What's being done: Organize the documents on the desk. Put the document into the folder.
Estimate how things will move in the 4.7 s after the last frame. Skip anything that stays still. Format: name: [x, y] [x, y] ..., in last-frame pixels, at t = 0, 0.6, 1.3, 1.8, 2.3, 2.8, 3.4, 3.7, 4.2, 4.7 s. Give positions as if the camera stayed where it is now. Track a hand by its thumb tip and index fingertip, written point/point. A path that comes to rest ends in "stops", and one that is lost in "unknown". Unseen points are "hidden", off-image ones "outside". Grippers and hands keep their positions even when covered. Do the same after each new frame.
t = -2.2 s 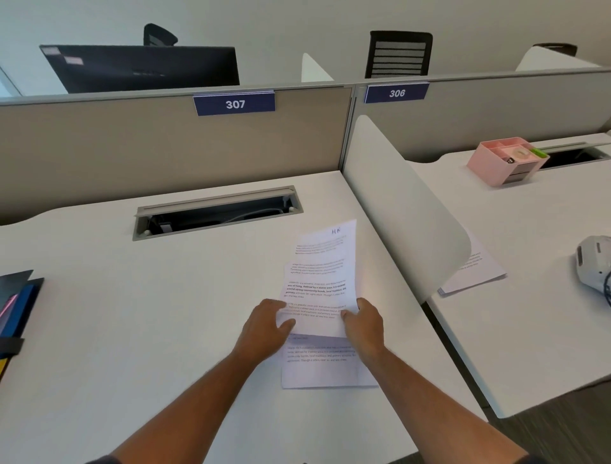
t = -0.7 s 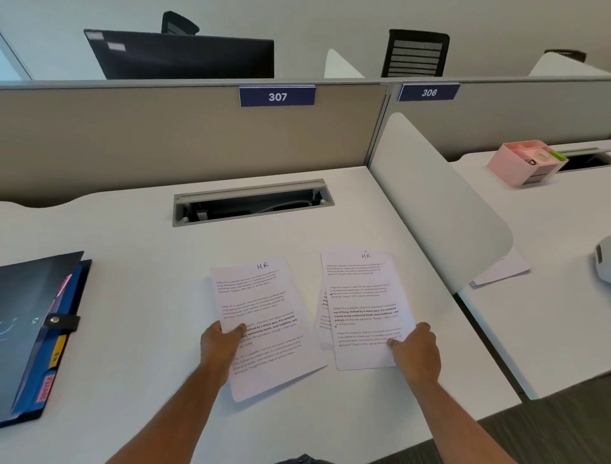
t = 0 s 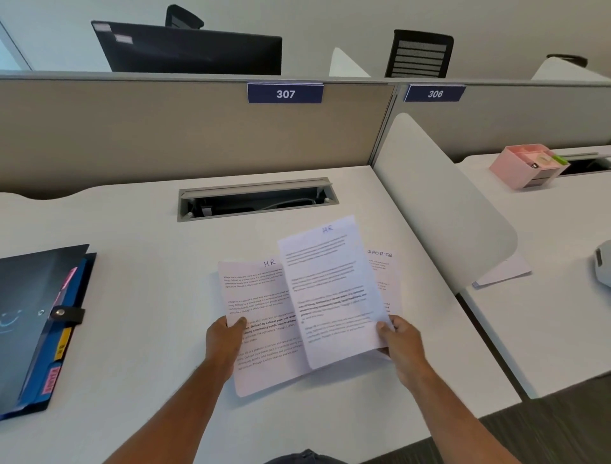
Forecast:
printed sheet marked HR: [332, 290] [272, 319] [229, 308] [156, 305] [142, 326] [96, 340] [43, 340] [8, 330] outside outside
black folder with smiley face: [33, 325] [33, 325] [33, 325] [33, 325] [33, 325] [33, 325] outside outside outside outside
left hand: [242, 318]/[244, 318] [248, 317]/[246, 318] [230, 310]/[231, 301] [187, 306]/[183, 286] [145, 312]/[132, 304] [37, 357]/[9, 338] outside outside outside outside
right hand: [378, 328]/[371, 323] [324, 346]/[314, 340] [288, 306]/[295, 291] [257, 285]/[252, 273] [253, 305]/[248, 306] [237, 323]/[230, 325] [211, 322]/[203, 323] [194, 304]/[187, 306] [152, 290]/[145, 293] [95, 282]/[89, 286]

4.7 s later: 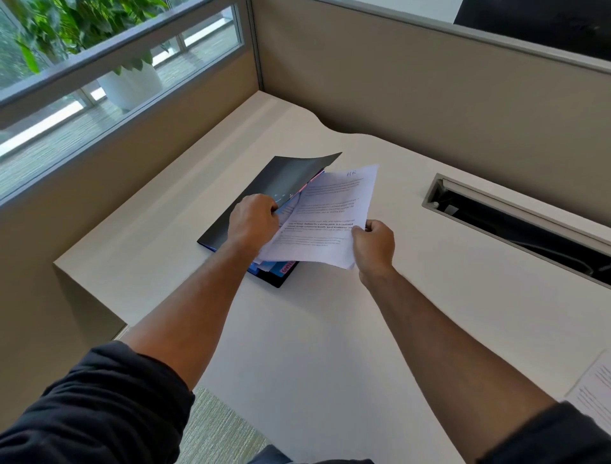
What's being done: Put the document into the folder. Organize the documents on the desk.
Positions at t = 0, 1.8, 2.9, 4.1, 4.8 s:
printed sheet marked HR: [323, 218] [307, 206] hidden hidden hidden
printed sheet marked SPORTS: [594, 390] [594, 390] [594, 390] [608, 446] [571, 397]
black folder with smiley face: [267, 206] [276, 210] [277, 217] stops
left hand: [267, 213]/[273, 217] [281, 213]/[279, 219] [389, 291]/[390, 280] [547, 452]/[565, 418] [549, 391]/[531, 359]
right hand: [358, 233]/[354, 233] [282, 234]/[279, 234] [424, 367]/[416, 357] outside outside

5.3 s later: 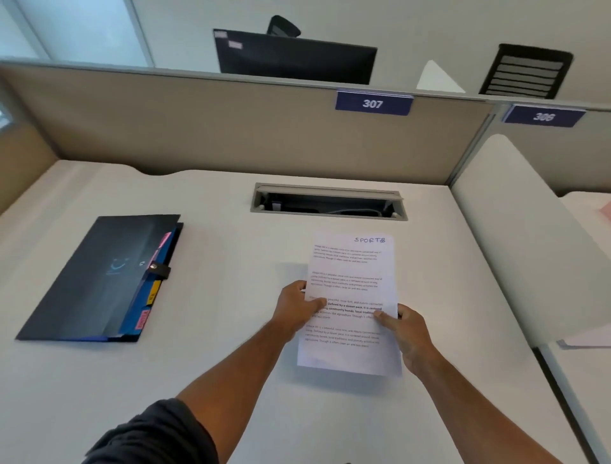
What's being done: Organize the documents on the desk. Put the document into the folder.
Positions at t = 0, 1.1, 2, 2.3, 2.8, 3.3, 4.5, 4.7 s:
printed sheet marked SPORTS: [350, 301] [246, 309] [233, 308] [219, 299] [177, 293] [146, 263] [120, 273] [118, 271]
black folder with smiley face: [103, 276] [103, 276] [123, 270] [119, 271] [118, 267] [116, 267] [122, 271] [122, 272]
left hand: [324, 302]/[316, 291] [146, 315]/[130, 296] [128, 318]/[122, 301] [109, 317]/[110, 298] [103, 306]/[101, 286] [94, 308]/[101, 287] [93, 309]/[94, 291] [101, 312]/[94, 291]
right hand: [373, 313]/[374, 309] [280, 311]/[279, 309] [269, 311]/[268, 307] [257, 304]/[256, 300] [217, 283]/[216, 283] [183, 263]/[184, 264] [153, 292]/[143, 294] [136, 289]/[131, 288]

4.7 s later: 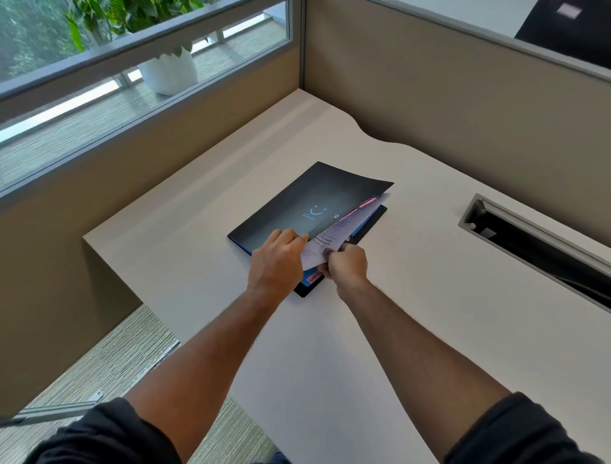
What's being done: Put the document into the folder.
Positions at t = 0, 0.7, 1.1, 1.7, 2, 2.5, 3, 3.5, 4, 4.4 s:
printed sheet marked SPORTS: [334, 236] [349, 225] hidden hidden hidden hidden hidden hidden hidden hidden
black folder with smiley face: [307, 220] [310, 220] [312, 224] stops
left hand: [297, 260]/[300, 239] [309, 258]/[309, 246] [326, 271]/[324, 257] [336, 245]/[337, 237] [342, 247]/[339, 237] [346, 260]/[347, 224] [330, 246]/[339, 241] [340, 245]/[339, 247] [338, 246]/[337, 249] [332, 234]/[330, 233]
right hand: [329, 253]/[325, 250] [321, 248]/[315, 247] [360, 255]/[358, 259] [361, 262]/[359, 255] [365, 267]/[362, 261] [357, 264]/[357, 261] [354, 255]/[355, 254] [348, 251]/[352, 251] [347, 251]/[352, 253] [352, 252]/[360, 252]

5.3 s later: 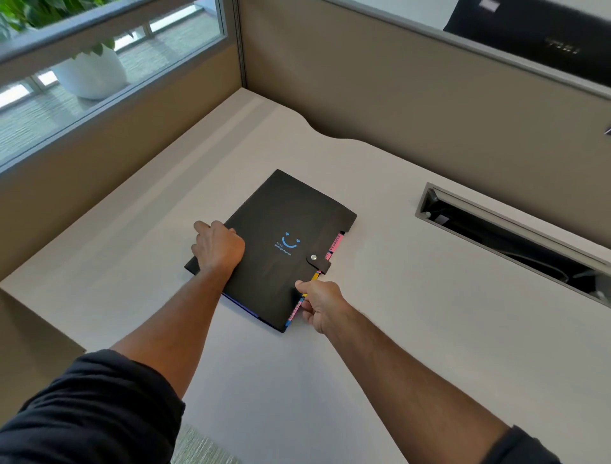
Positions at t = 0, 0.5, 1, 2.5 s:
black folder with smiley face: [275, 247] [333, 256] [418, 299] [462, 310]
left hand: [230, 231]/[220, 234] [277, 249]/[274, 251] [365, 288]/[348, 279] [427, 314]/[418, 290]
right hand: [299, 286]/[304, 287] [359, 303]/[364, 299] [457, 355]/[460, 351] [483, 355]/[502, 341]

